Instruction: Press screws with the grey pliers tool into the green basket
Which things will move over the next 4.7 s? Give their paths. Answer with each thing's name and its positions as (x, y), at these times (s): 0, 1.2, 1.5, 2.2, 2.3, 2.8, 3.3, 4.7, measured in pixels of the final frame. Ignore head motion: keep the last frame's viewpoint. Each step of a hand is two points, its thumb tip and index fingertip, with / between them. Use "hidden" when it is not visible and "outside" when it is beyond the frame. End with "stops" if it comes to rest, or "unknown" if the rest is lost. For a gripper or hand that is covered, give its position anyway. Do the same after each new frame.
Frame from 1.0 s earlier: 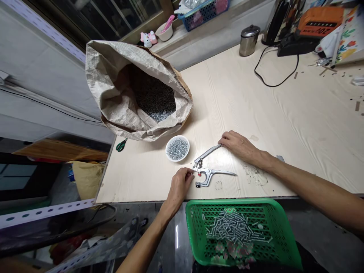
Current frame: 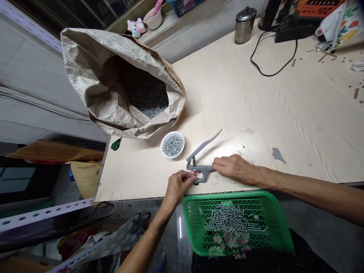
left hand: (196, 177)/(195, 178) (194, 175)/(191, 179) (188, 177)/(191, 176) (191, 172)/(192, 173) (191, 172)/(191, 174) (197, 174)/(195, 177) (199, 177)/(196, 180) (199, 177)/(196, 178)
right hand: (220, 166)/(219, 171) (220, 166)/(219, 172) (220, 165)/(219, 172) (220, 163)/(218, 169) (219, 164)/(218, 170) (219, 164)/(219, 171) (219, 163)/(218, 167) (215, 166)/(212, 154)

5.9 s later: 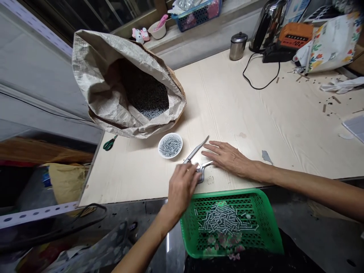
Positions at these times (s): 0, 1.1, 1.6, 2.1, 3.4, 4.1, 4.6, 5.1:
left hand: (203, 172)/(202, 160) (194, 191)/(193, 193) (172, 146)/(174, 147) (175, 144)/(175, 147) (199, 175)/(194, 181) (200, 179)/(194, 183) (198, 178)/(193, 184) (213, 167)/(210, 154)
right hand: (213, 160)/(203, 152) (208, 141)/(206, 146) (209, 140)/(206, 145) (209, 140)/(206, 145) (216, 163)/(215, 169) (213, 172)/(205, 152) (212, 167)/(205, 153) (220, 165)/(217, 155)

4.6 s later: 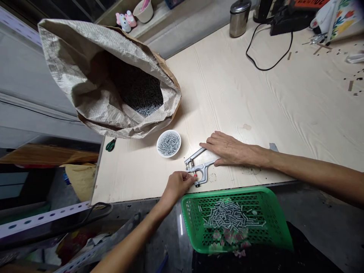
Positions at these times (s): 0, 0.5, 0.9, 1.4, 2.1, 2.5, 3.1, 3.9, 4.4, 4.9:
grey metal press pliers: (201, 165) (207, 161) (212, 160) (201, 167) (200, 161) (198, 160) (198, 160) (199, 161) stops
small silver screw: hidden hidden hidden hidden hidden hidden hidden (168, 147) (194, 175) (194, 175)
left hand: (199, 177)/(195, 183) (214, 164)/(210, 150) (217, 163)/(212, 158) (197, 178)/(191, 186) (185, 180)/(184, 182) (166, 146)/(171, 148) (164, 148)/(171, 146) (170, 150)/(170, 151) (195, 175)/(194, 175) (196, 174)/(194, 176)
right hand: (213, 164)/(204, 150) (221, 162)/(218, 151) (219, 160)/(218, 157) (212, 161)/(213, 161) (209, 154)/(210, 156) (209, 154)/(209, 156) (209, 153)/(210, 155) (209, 153)/(210, 155) (211, 155)/(211, 158) (212, 155)/(215, 159)

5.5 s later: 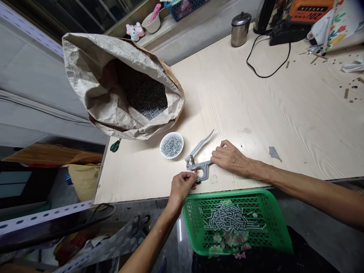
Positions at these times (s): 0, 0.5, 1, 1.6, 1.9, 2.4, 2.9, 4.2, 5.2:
small silver screw: (196, 176) (198, 177) (199, 180) (195, 177) (193, 176) (199, 182) (200, 183) hidden (200, 181)
left hand: (201, 174)/(197, 178) (204, 177)/(197, 182) (200, 179)/(197, 183) (219, 180)/(223, 180) (195, 175)/(195, 178) (202, 181)/(199, 187) (206, 180)/(197, 189) (215, 168)/(212, 152) (199, 181)/(194, 187)
right hand: (214, 156)/(217, 162) (214, 156)/(217, 161) (210, 149)/(206, 148) (204, 140)/(205, 146) (211, 168)/(215, 163) (213, 168)/(216, 167) (215, 172)/(211, 163) (220, 166)/(217, 156) (212, 164)/(211, 165)

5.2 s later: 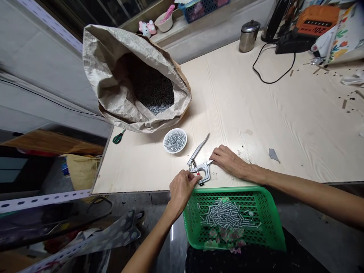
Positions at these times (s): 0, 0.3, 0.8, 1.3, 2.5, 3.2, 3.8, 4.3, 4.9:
grey metal press pliers: (202, 165) (201, 160) (200, 159) (200, 159) (201, 157) (201, 159) (202, 160) stops
left hand: (199, 176)/(194, 182) (190, 175)/(191, 180) (174, 147)/(177, 147) (176, 141)/(179, 144) (196, 165)/(194, 170) (199, 166)/(196, 171) (201, 171)/(192, 176) stops
right hand: (212, 161)/(212, 162) (212, 156)/(211, 160) (212, 155)/(211, 159) (211, 155)/(210, 157) (212, 154)/(213, 157) (214, 154)/(215, 160) (214, 155)/(214, 159) (212, 164)/(204, 142) (215, 162)/(209, 146)

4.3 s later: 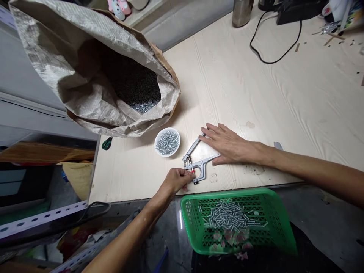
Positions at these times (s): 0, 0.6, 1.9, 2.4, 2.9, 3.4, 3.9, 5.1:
grey metal press pliers: (199, 163) (200, 163) (202, 164) (204, 156) (199, 161) (199, 162) (198, 163) (205, 163)
left hand: (198, 175)/(192, 181) (197, 176)/(192, 182) (208, 171)/(201, 153) (211, 156)/(208, 157) (181, 169)/(183, 171) (197, 170)/(199, 164) (218, 173)/(220, 159) (166, 144)/(168, 144)
right hand: (211, 165)/(200, 142) (214, 162)/(206, 145) (215, 164)/(206, 148) (210, 152)/(215, 154) (209, 163)/(205, 156) (206, 161)/(205, 159) (201, 136)/(204, 139) (210, 143)/(208, 143)

